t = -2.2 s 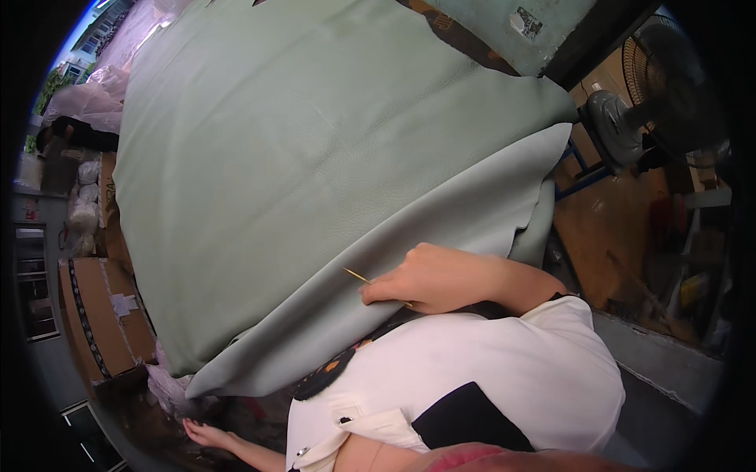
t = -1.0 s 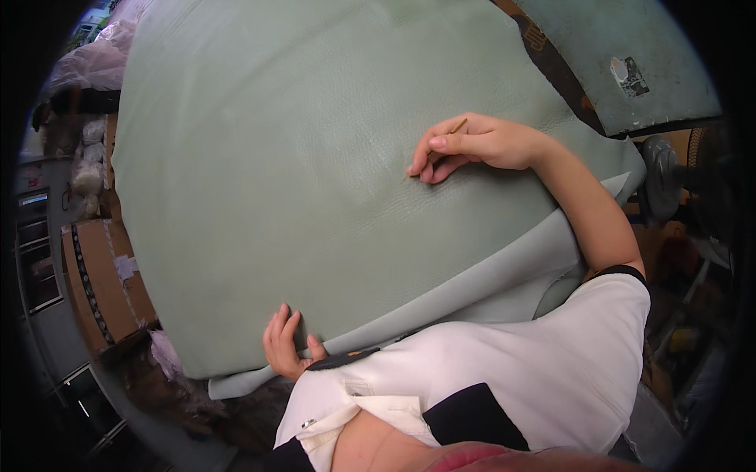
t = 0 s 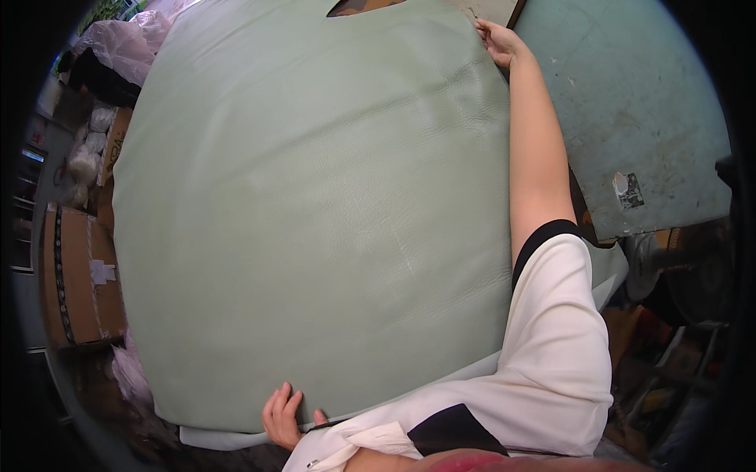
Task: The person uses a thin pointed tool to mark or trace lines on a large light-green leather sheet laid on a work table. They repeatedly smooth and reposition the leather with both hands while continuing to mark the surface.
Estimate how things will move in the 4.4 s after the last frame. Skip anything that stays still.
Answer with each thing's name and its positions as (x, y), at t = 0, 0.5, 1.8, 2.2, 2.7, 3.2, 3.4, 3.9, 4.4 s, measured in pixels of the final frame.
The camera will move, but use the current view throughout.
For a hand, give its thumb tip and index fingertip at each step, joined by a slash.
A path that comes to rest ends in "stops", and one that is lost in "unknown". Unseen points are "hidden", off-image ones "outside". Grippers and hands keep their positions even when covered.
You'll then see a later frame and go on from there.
large light-green leather sheet: (331, 189) (312, 204) (309, 216) (309, 216) (309, 216) (309, 216) (309, 216) (321, 187) (334, 189)
thin gold marking pen: (480, 22) (453, 9) (326, 57) (319, 64) (323, 63) (327, 58) (329, 57) (521, 23) (515, 66)
right hand: (478, 21)/(465, 25) (426, 8)/(421, 15) (316, 47)/(316, 63) (306, 60)/(312, 72) (311, 58)/(317, 71) (313, 54)/(321, 66) (318, 51)/(324, 64) (523, 26)/(514, 18) (484, 60)/(504, 69)

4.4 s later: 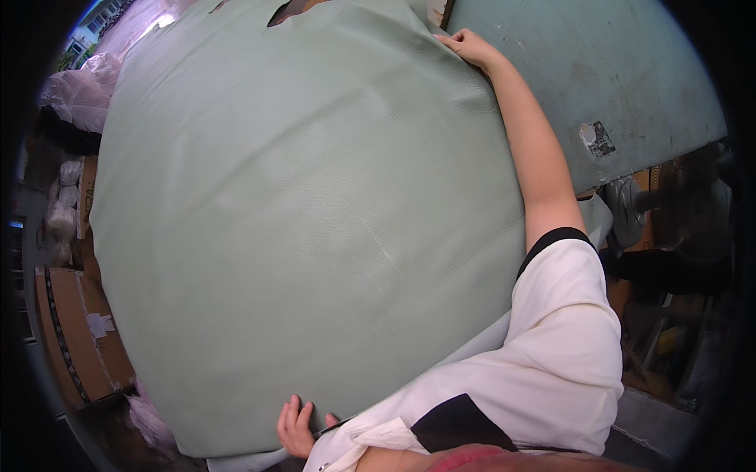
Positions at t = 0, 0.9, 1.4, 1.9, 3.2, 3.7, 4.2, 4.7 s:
thin gold marking pen: (461, 39) (478, 85) (504, 101) (503, 108) (472, 62) (463, 36) (510, 70) (515, 106)
right hand: (428, 39)/(450, 44) (472, 78)/(447, 86) (490, 103)/(484, 108) (492, 112)/(492, 117) (460, 56)/(450, 60) (456, 36)/(453, 40) (498, 69)/(495, 77) (505, 110)/(504, 117)

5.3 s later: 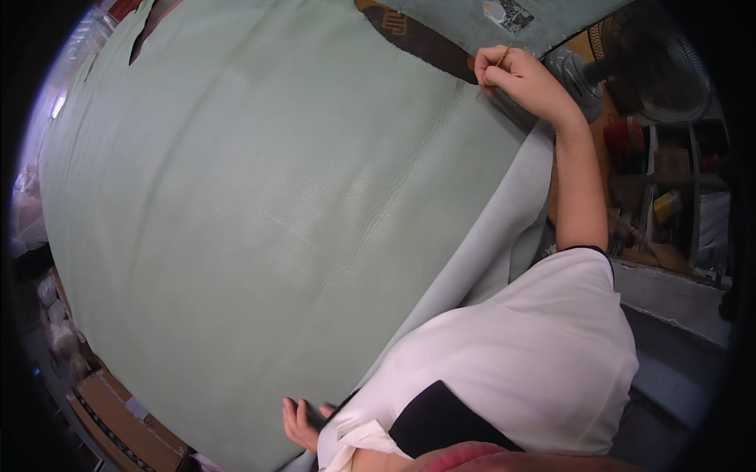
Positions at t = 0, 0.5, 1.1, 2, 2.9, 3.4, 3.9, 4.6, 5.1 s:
large light-green leather sheet: (236, 195) (236, 195) (236, 195) (288, 212) (265, 196) (240, 208) (233, 229) stops
thin gold marking pen: (494, 71) (516, 91) (553, 71) (578, 152) (515, 98) (496, 163) (479, 203) (300, 33) (275, 87)
left hand: (320, 401)/(296, 400) (316, 402)/(294, 398) (308, 401)/(285, 393) (369, 404)/(348, 425) (343, 381)/(313, 405) (338, 398)/(312, 405) (307, 391)/(313, 409) (304, 403)/(314, 414) (313, 406)/(318, 418)
right hand: (485, 71)/(487, 80) (508, 95)/(503, 100) (539, 61)/(530, 51) (575, 143)/(559, 130) (506, 92)/(497, 96) (487, 161)/(481, 168) (464, 196)/(465, 206) (289, 28)/(268, 44) (259, 85)/(261, 110)

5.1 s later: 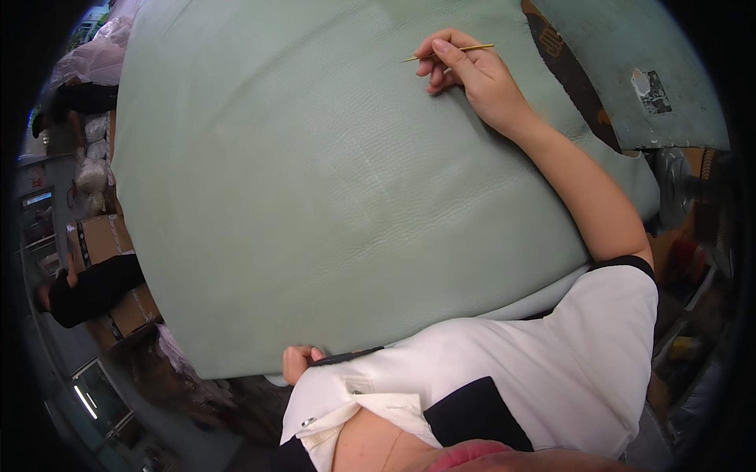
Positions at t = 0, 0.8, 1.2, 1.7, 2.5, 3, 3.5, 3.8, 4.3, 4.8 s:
large light-green leather sheet: (325, 159) (325, 159) (325, 159) (325, 159) (325, 159) (335, 148) (324, 144) stops
thin gold marking pen: (449, 52) (424, 70) (474, 76) (468, 75) (518, 54) (546, 45) (529, 33) (516, 26) (506, 33) (482, 336)
left hand: (315, 345)/(312, 357) (320, 350)/(317, 359) (316, 349)/(314, 360) (308, 351)/(306, 362) (311, 349)/(308, 362) (315, 350)/(312, 363) (321, 344)/(317, 357) (321, 334)/(318, 350) (319, 321)/(318, 338) (322, 319)/(319, 335)
right hand: (436, 42)/(423, 64) (398, 70)/(416, 93) (465, 60)/(440, 83) (459, 65)/(449, 90) (560, 17)/(546, 24) (534, 22)/(536, 3) (503, 16)/(472, 10) (497, 13)/(467, 10) (486, 23)/(460, 20) (456, 336)/(452, 336)

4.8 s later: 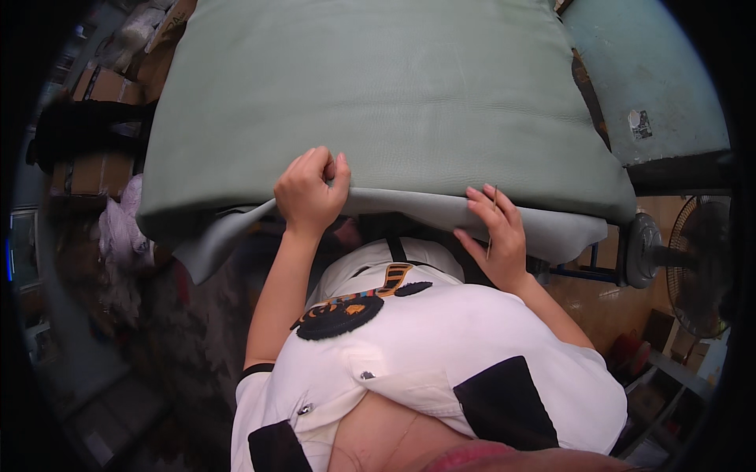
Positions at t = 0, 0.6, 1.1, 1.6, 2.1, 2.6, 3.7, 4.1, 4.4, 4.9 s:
large light-green leather sheet: (372, 77) (396, 77) (324, 133) (337, 68) (320, 90) (327, 64) (327, 64) (327, 64) (292, 45) (292, 41)
thin gold marking pen: (493, 222) (503, 247) (613, 218) (442, 91) (458, 87) (364, 53) (262, 74) (212, 38) (204, 39) (200, 43)
left hand: (341, 158)/(325, 177) (242, 282)/(276, 263) (132, 304)/(140, 271) (223, 134)/(199, 124) (230, 145)/(229, 129) (135, 225)/(142, 217) (172, 83)/(187, 86) (205, 20)/(212, 27) (210, 22)/(213, 34) (210, 23)/(211, 37)
right hand: (459, 230)/(471, 201) (467, 249)/(478, 242) (551, 228)/(592, 184) (414, 104)/(424, 70) (450, 95)/(446, 73) (362, 57)/(371, 41) (261, 66)/(276, 60) (214, 34)/(216, 34) (207, 34)/(209, 36) (202, 41)/(202, 43)

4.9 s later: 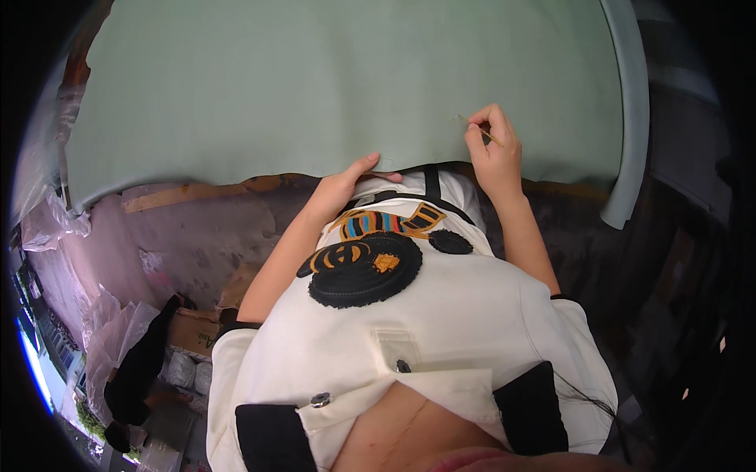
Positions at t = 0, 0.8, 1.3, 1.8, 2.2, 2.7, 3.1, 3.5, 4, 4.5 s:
large light-green leather sheet: (360, 71) (321, 70) (308, 64) (301, 65) (297, 64) (287, 54) (290, 54) (293, 50) (274, 50) (261, 51)
thin gold marking pen: (478, 129) (366, 126) (354, 100) (345, 98) (336, 103) (279, 87) (254, 33) (297, 118) (266, 112) (214, 71)
left hand: (375, 153)/(386, 160) (293, 147)/(315, 158) (299, 146)/(321, 156) (294, 145)/(318, 163) (286, 142)/(310, 160) (242, 154)/(266, 151) (232, 172)/(252, 180) (222, 178)/(239, 163) (193, 190)/(207, 165) (203, 206)/(214, 185)
right hand: (475, 125)/(479, 124) (359, 124)/(354, 122) (342, 103)/(337, 106) (332, 99)/(337, 97) (324, 103)/(327, 102) (269, 87)/(268, 90) (246, 37)/(253, 40) (278, 113)/(280, 121) (259, 116)/(265, 117) (209, 78)/(215, 79)

